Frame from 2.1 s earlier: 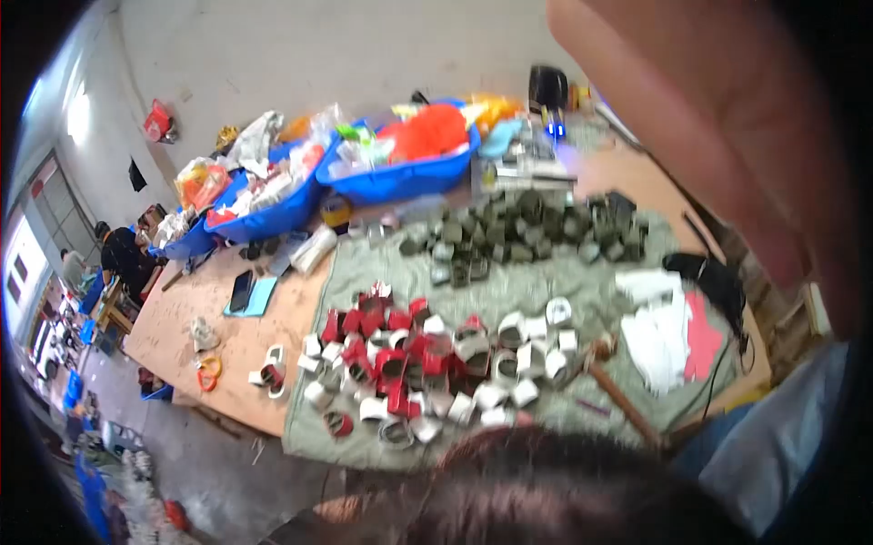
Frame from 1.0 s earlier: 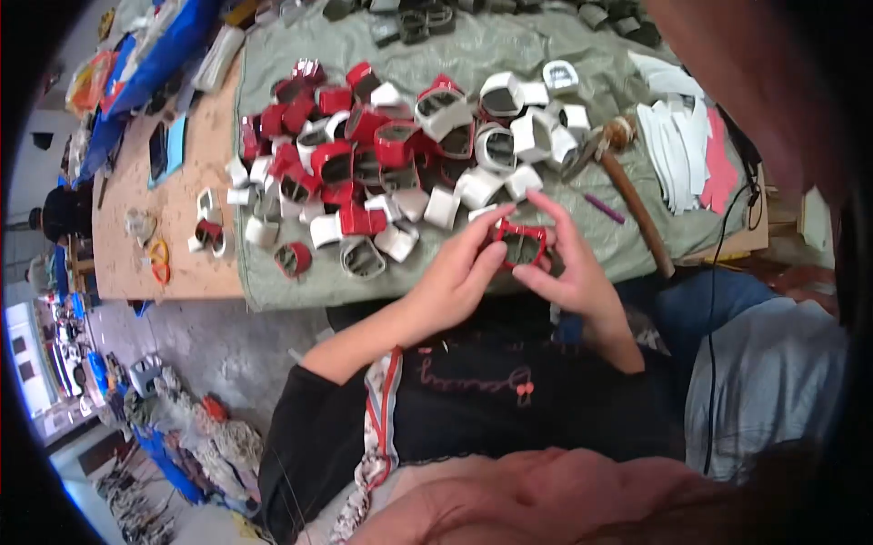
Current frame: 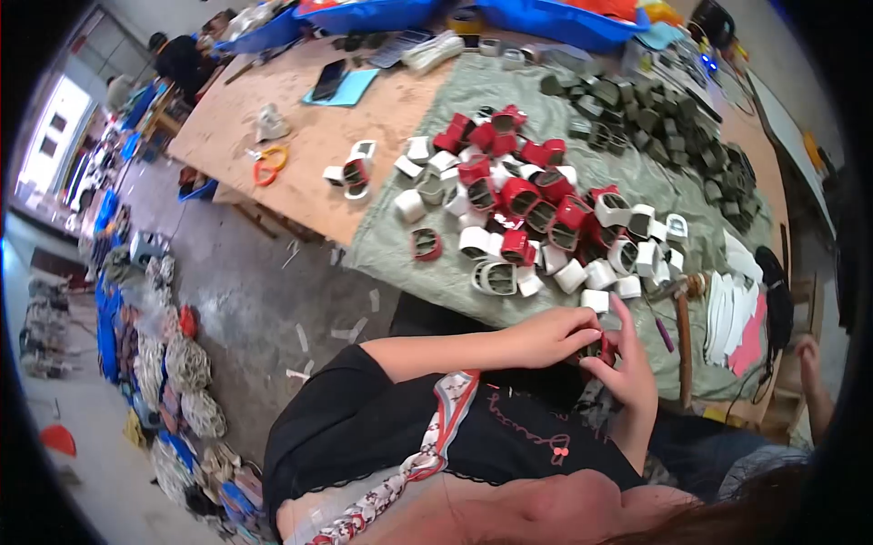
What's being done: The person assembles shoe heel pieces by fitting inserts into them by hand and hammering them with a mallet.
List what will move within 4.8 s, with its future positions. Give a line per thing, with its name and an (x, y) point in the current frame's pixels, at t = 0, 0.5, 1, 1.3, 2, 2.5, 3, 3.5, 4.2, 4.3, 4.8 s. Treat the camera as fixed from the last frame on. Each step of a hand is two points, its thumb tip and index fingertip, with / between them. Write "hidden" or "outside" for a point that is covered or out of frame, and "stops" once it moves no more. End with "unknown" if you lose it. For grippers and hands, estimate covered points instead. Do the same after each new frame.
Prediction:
red covered heel piece: (604, 347) (616, 334) (637, 354) (641, 348) (643, 346) (642, 340) (635, 340) (634, 340) (640, 337) stops
wooden-handled mallet: (683, 334) (683, 334) (686, 324) (717, 319) (696, 365) (679, 371) (667, 359) (667, 358) (670, 377) (670, 378) (700, 379)
left hand: (596, 336)/(592, 332) (604, 329)/(608, 318) (625, 358)/(638, 331) (628, 361)/(648, 324) (630, 357)/(649, 310) (630, 354)/(647, 302) (627, 353)/(645, 298) (623, 352)/(645, 299) (627, 352)/(648, 303) (628, 353)/(648, 304) (644, 330)/(641, 325)
right hand: (588, 363)/(616, 296) (596, 343)/(645, 299) (683, 322)/(704, 304) (710, 322)/(716, 315) (688, 369)/(697, 355) (675, 382)/(684, 368) (664, 372)/(676, 355) (663, 367)/(670, 356) (669, 387)/(681, 372) (662, 386)/(673, 370) (691, 382)/(697, 365)

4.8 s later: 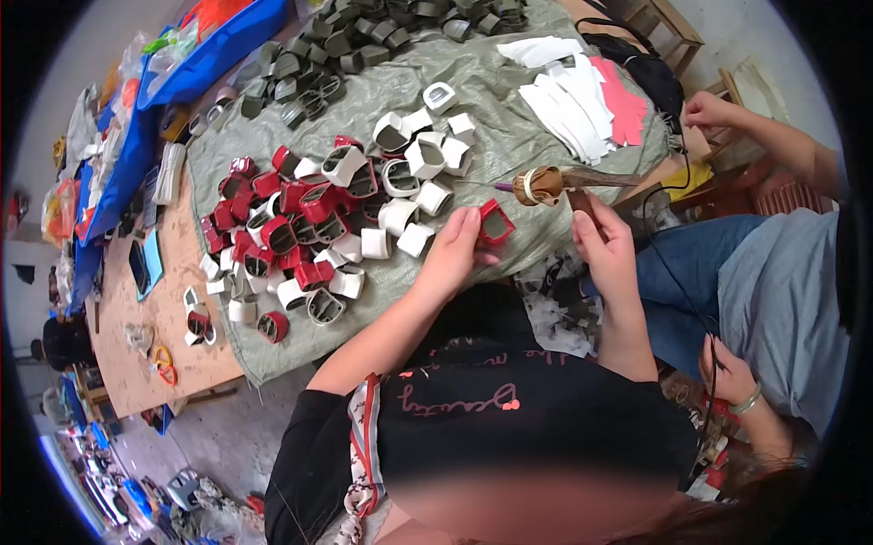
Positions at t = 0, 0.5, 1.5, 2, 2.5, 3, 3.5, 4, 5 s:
red covered heel piece: (494, 223) (493, 240) (490, 225) (482, 225) (497, 226) (229, 312) (187, 303) (197, 298) (197, 298)
wooden-handled mallet: (580, 202) (570, 220) (544, 228) (527, 230) (585, 169) (519, 127) (537, 153) stops
red covered heel piece: (314, 272) (314, 272) (314, 272) (314, 272) (314, 272) (314, 272) (314, 272) (314, 272) (395, 257)
left hand: (479, 217)/(479, 210) (489, 244)/(466, 200) (489, 250)/(456, 190) (491, 249)/(451, 188) (486, 249)/(471, 197) (241, 338)/(210, 310) (187, 312)/(176, 306) (306, 296)/(285, 279) (379, 286)/(369, 247)
right hand: (571, 216)/(567, 191) (562, 232)/(561, 210) (543, 242)/(544, 219) (531, 244)/(532, 222) (570, 189)/(573, 160) (521, 135)/(512, 110) (435, 183)/(426, 149) (341, 313)/(327, 282) (408, 279)/(385, 228)

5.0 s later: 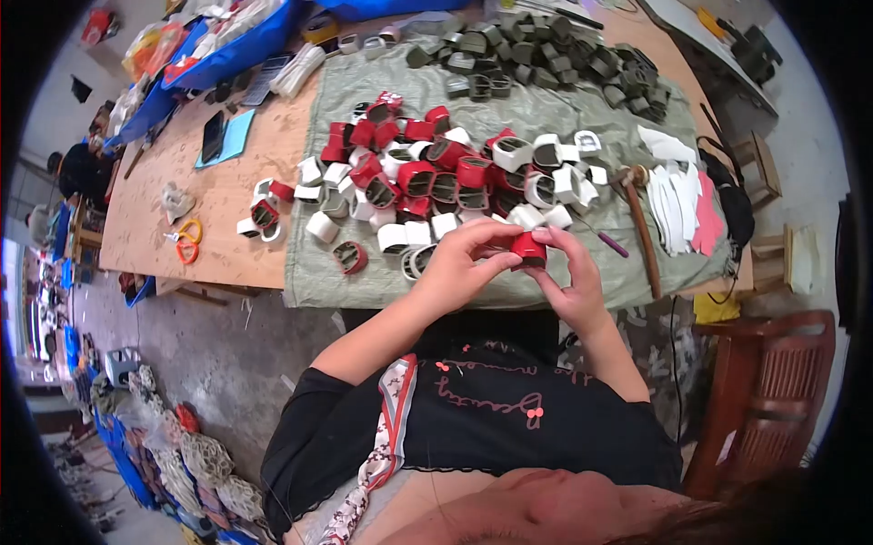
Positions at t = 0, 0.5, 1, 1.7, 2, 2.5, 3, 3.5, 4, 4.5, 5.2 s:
red covered heel piece: (528, 249) (545, 282) (544, 281) (546, 280) (543, 278) (542, 279) (544, 277) (579, 272) (572, 250) (567, 247) (572, 269)
left hand: (513, 265)/(520, 230) (537, 296)/(544, 273) (536, 293)/(539, 270) (531, 293)/(536, 271) (526, 286)/(537, 264) (520, 289)/(537, 263) (522, 290)/(540, 262) (559, 297)/(579, 242) (558, 268)/(565, 215) (564, 273)/(566, 213) (557, 300)/(566, 237)
right hand: (532, 272)/(550, 221) (554, 293)/(561, 254) (547, 294)/(549, 255) (559, 293)/(557, 258) (550, 293)/(546, 259) (560, 295)/(551, 255) (556, 288)/(549, 252) (580, 294)/(591, 243) (573, 264)/(582, 227) (575, 269)/(590, 221) (573, 311)/(583, 242)

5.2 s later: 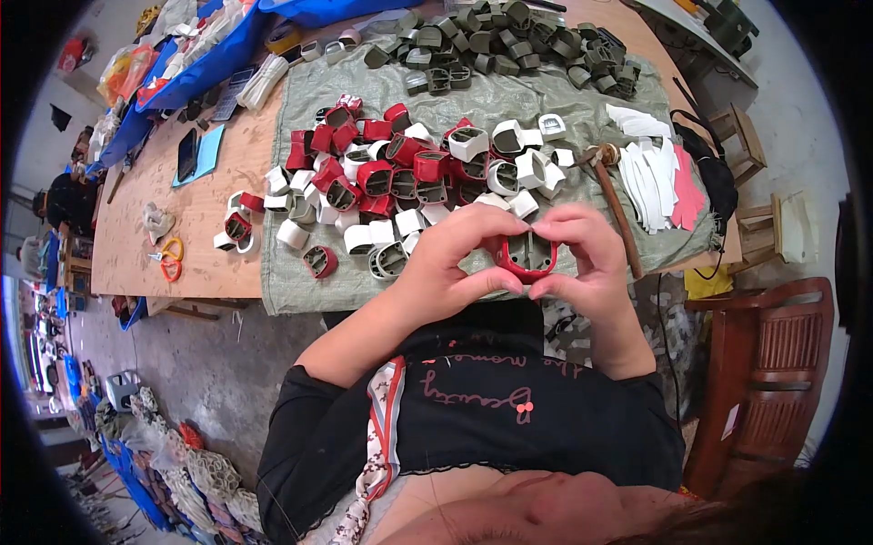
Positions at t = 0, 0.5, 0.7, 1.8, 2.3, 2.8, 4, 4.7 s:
red covered heel piece: (527, 255) (522, 243) (512, 236) (562, 242) stops
left hand: (513, 288)/(517, 223) (509, 249)/(511, 205) (503, 244)/(506, 211) (487, 253)/(501, 230) (500, 261)/(504, 238) (492, 264)/(496, 243) stops
right hand: (530, 298)/(535, 226) (520, 280)/(518, 222) (516, 269)/(508, 220) (502, 269)/(503, 230) (515, 267)/(515, 231) (511, 268)/(508, 231) stops

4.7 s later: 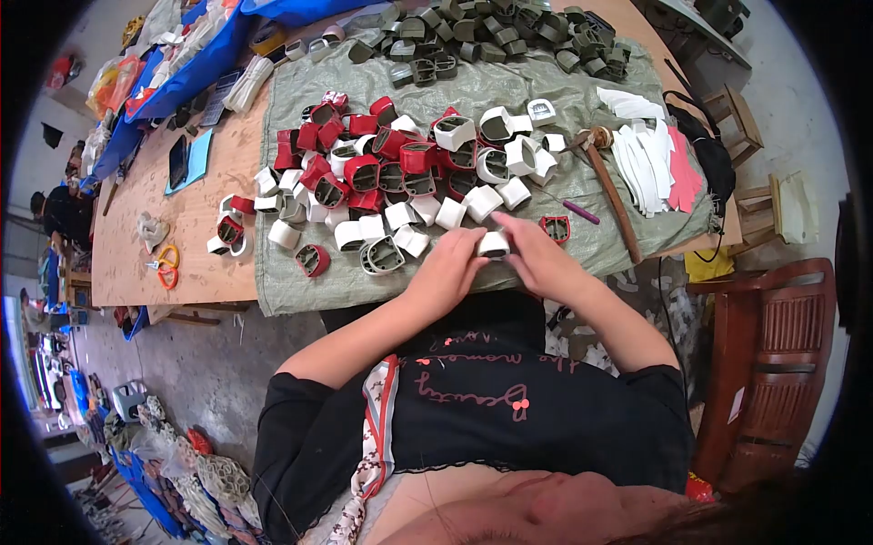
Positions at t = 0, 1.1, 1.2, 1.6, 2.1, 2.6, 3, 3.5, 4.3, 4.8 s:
white covered heel piece: (492, 245) (504, 230) (503, 228) (507, 234) (504, 282) (538, 284) (536, 275) (492, 233) (479, 190) (477, 210)
left hand: (481, 258)/(485, 230) (492, 251)/(496, 199) (489, 246)/(492, 193) (489, 270)/(497, 201) (483, 306)/(490, 264) (508, 320)/(520, 249) (518, 308)/(526, 248) (474, 254)/(474, 192) (470, 215)/(465, 161) (456, 230)/(446, 193)
right hand: (506, 257)/(493, 217) (507, 259)/(506, 211) (504, 255)/(505, 207) (508, 272)/(513, 208) (495, 325)/(506, 243) (536, 356)/(537, 251) (525, 326)/(538, 246) (488, 307)/(513, 170) (474, 220)/(508, 123) (474, 252)/(491, 186)

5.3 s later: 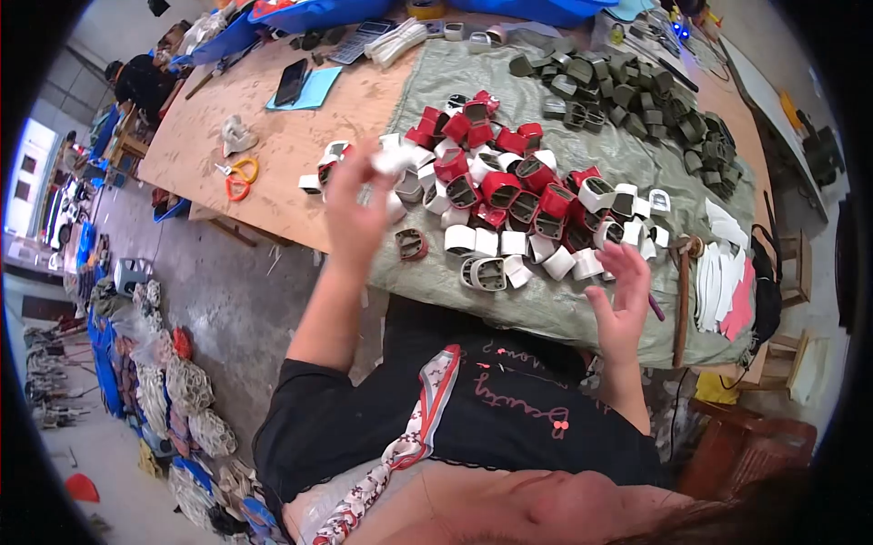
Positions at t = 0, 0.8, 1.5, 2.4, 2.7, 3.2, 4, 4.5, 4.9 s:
white covered heel piece: (387, 162) (337, 158) (311, 157) stops
white covered heel piece: (392, 149) (385, 148) (528, 240) (582, 279) (584, 294) (590, 319) (613, 306) (613, 301) (614, 298)
left hand: (392, 180)/(383, 155) (387, 152)/(381, 129) (517, 255)/(522, 209) (571, 290)/(583, 262) (570, 306)/(590, 278) (576, 324)/(592, 302) (605, 309)/(616, 288) (605, 301)/(622, 278) (603, 296)/(622, 271)
right hand: (580, 291)/(614, 247) (554, 285)/(567, 250) (562, 277)/(556, 237) (579, 299)/(599, 269) (583, 312)/(604, 286) (585, 334)/(603, 310) (618, 320)/(624, 302) (615, 311)/(621, 300) (612, 319)/(637, 290)

